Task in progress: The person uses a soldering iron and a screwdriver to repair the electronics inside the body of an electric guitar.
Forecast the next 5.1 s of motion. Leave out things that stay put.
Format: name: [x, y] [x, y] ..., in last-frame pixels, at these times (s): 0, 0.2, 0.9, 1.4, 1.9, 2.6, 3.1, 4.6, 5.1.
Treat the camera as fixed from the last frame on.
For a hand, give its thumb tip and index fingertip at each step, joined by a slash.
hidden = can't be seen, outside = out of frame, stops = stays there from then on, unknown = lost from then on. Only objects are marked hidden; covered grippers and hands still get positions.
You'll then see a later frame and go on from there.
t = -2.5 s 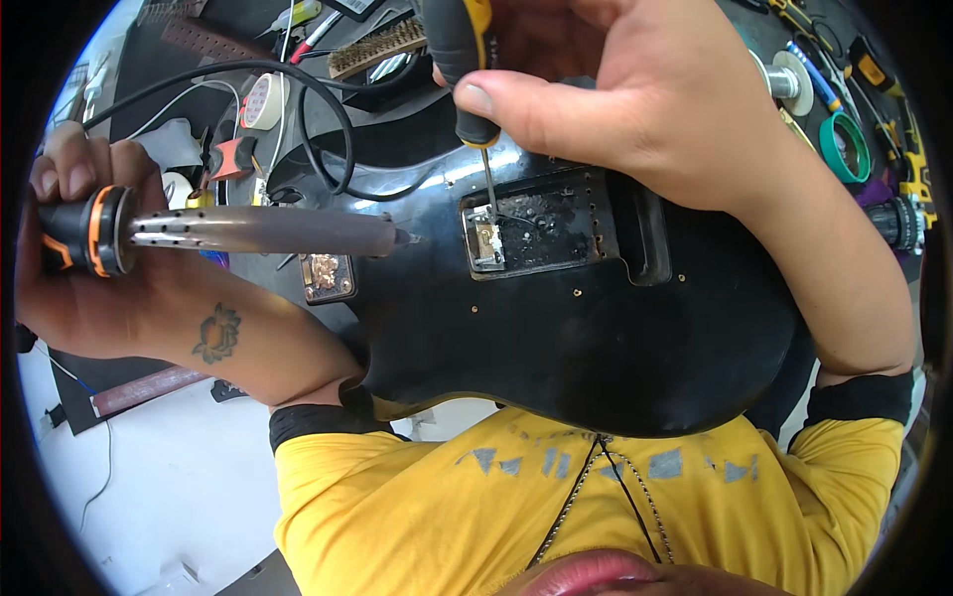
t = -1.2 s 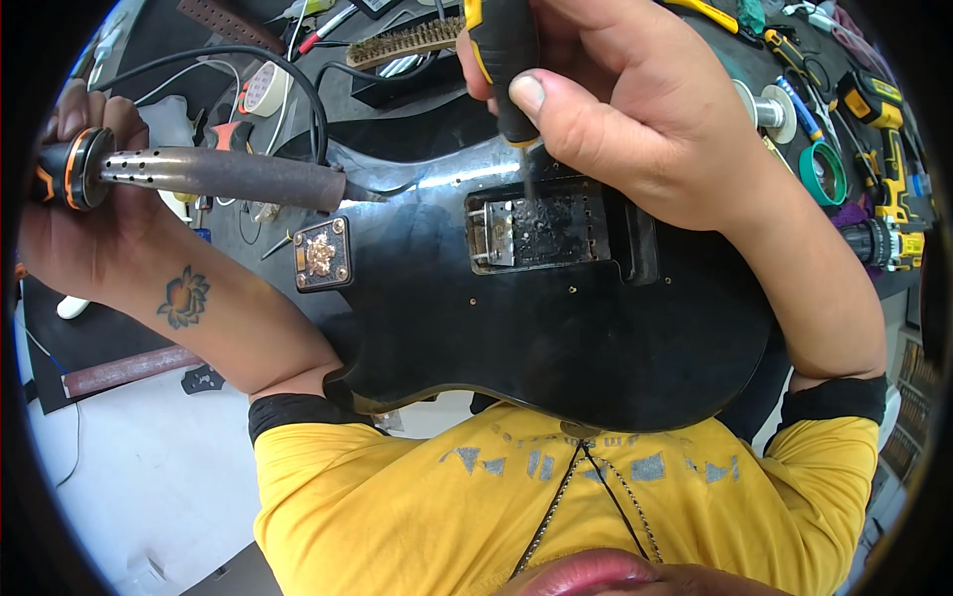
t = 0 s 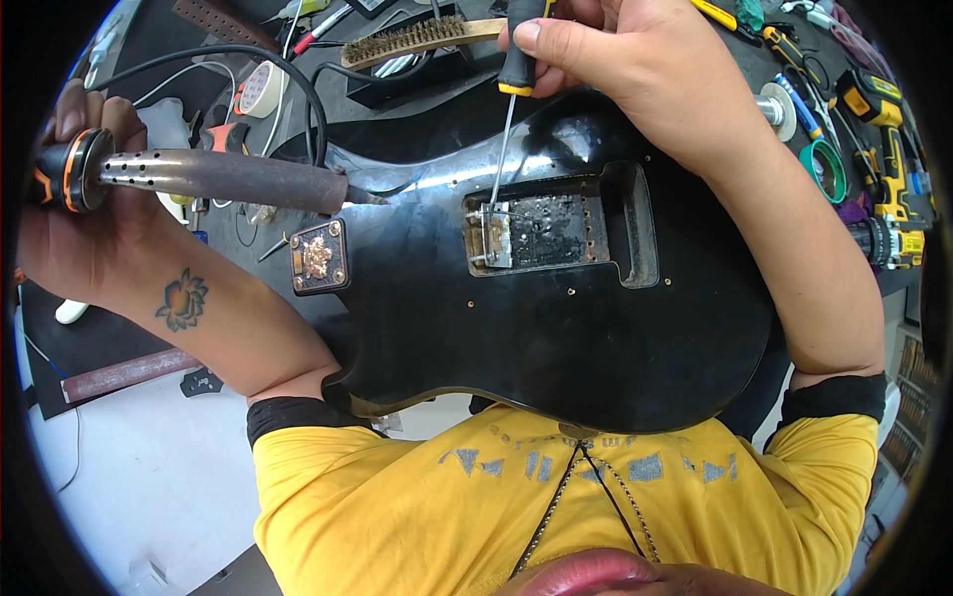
orange and black soldering iron: [124, 172] [126, 172] [132, 201] [149, 167] [148, 156] [128, 162] [121, 180] [119, 174] [122, 171]
black and yellow screwdriver: [517, 82] [516, 89] outside hidden hidden hidden [550, 180] [544, 211] [542, 247]
right hand: [519, 27]/outside [516, 35]/outside outside unknown

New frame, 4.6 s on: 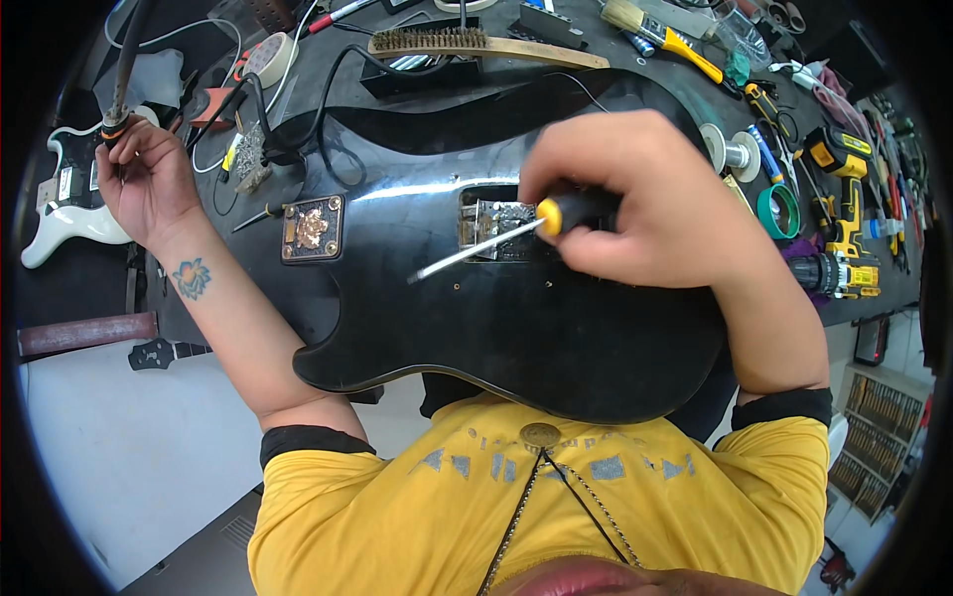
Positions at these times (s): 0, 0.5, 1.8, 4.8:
orange and black soldering iron: [118, 101] [121, 99] hidden [435, 124]
black and yellow screwdriver: [555, 216] [546, 246] [525, 231] [543, 246]
right hand: [571, 221]/[555, 188] [558, 242]/[533, 217] [554, 235]/[537, 211] [573, 249]/[543, 220]

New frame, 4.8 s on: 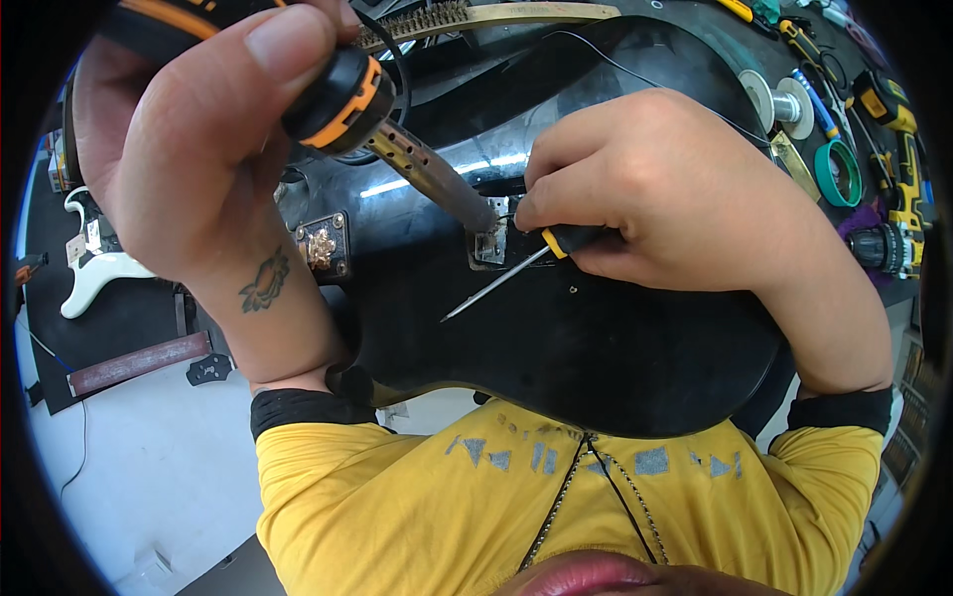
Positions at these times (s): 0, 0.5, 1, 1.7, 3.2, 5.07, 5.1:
orange and black soldering iron: [380, 137] [374, 135] [369, 133] [355, 134] stops
black and yellow screwdriver: [560, 240] [588, 215] [631, 137] [606, 152] [620, 151] [610, 164] [610, 163]
left hand: [198, 97]/outside [202, 92]/outside [211, 80]/outside [194, 88]/outside [200, 120]/outside [191, 120]/outside [189, 123]/outside
right hand: [597, 238]/[554, 211] [615, 225]/[577, 193] [664, 163]/[620, 115] [632, 178]/[605, 136] [639, 171]/[603, 133] [641, 195]/[602, 158] [640, 195]/[602, 159]

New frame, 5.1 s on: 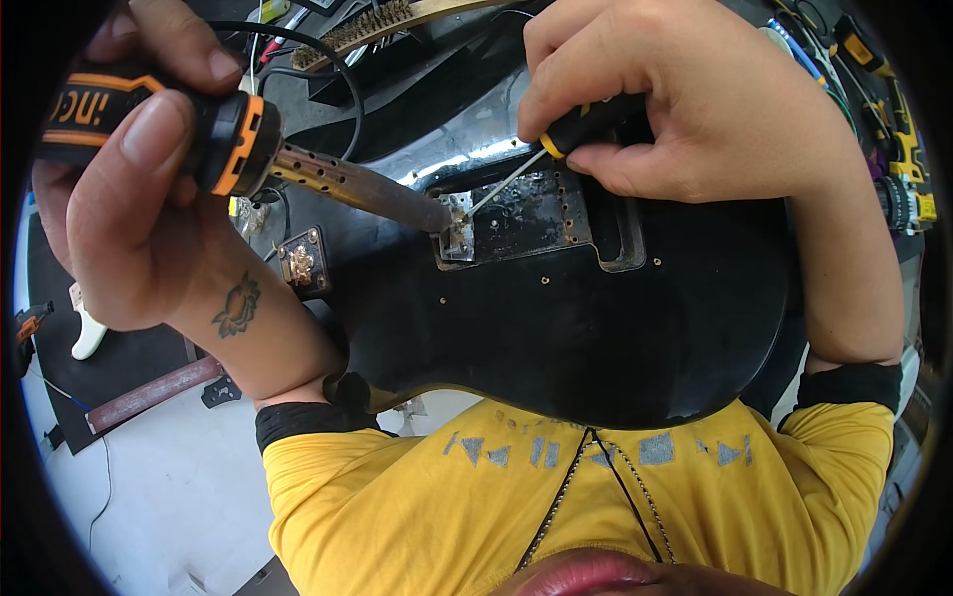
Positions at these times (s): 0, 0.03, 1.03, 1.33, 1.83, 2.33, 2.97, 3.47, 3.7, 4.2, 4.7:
left hand: [131, 190]/[132, 30] [130, 193]/[130, 32] [133, 179]/[134, 28] [143, 162]/[143, 24] [128, 199]/[116, 43] [141, 160]/[139, 27] [153, 131]/[163, 12] [167, 118]/[174, 3] [163, 116]/[176, 4] [167, 113]/outside [171, 109]/outside
right hand: [596, 171]/[547, 137] [596, 171]/[547, 138] [586, 169]/[537, 139] [588, 175]/[541, 143] [582, 174]/[543, 145] [577, 167]/[547, 144] [589, 172]/[549, 149] [592, 186]/[553, 163] [580, 168]/[545, 148] [585, 168]/[548, 148] unknown

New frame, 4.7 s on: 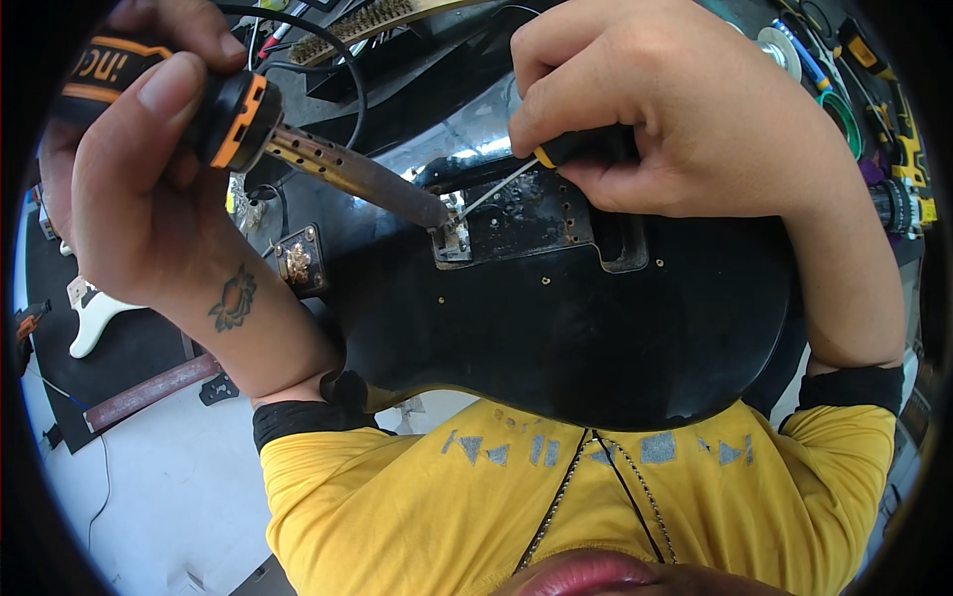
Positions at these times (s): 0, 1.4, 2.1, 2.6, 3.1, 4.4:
left hand: [164, 105]/outside [163, 98]/outside [164, 94]/outside [143, 114]/[164, 2] [143, 110]/[164, 3] [173, 88]/outside

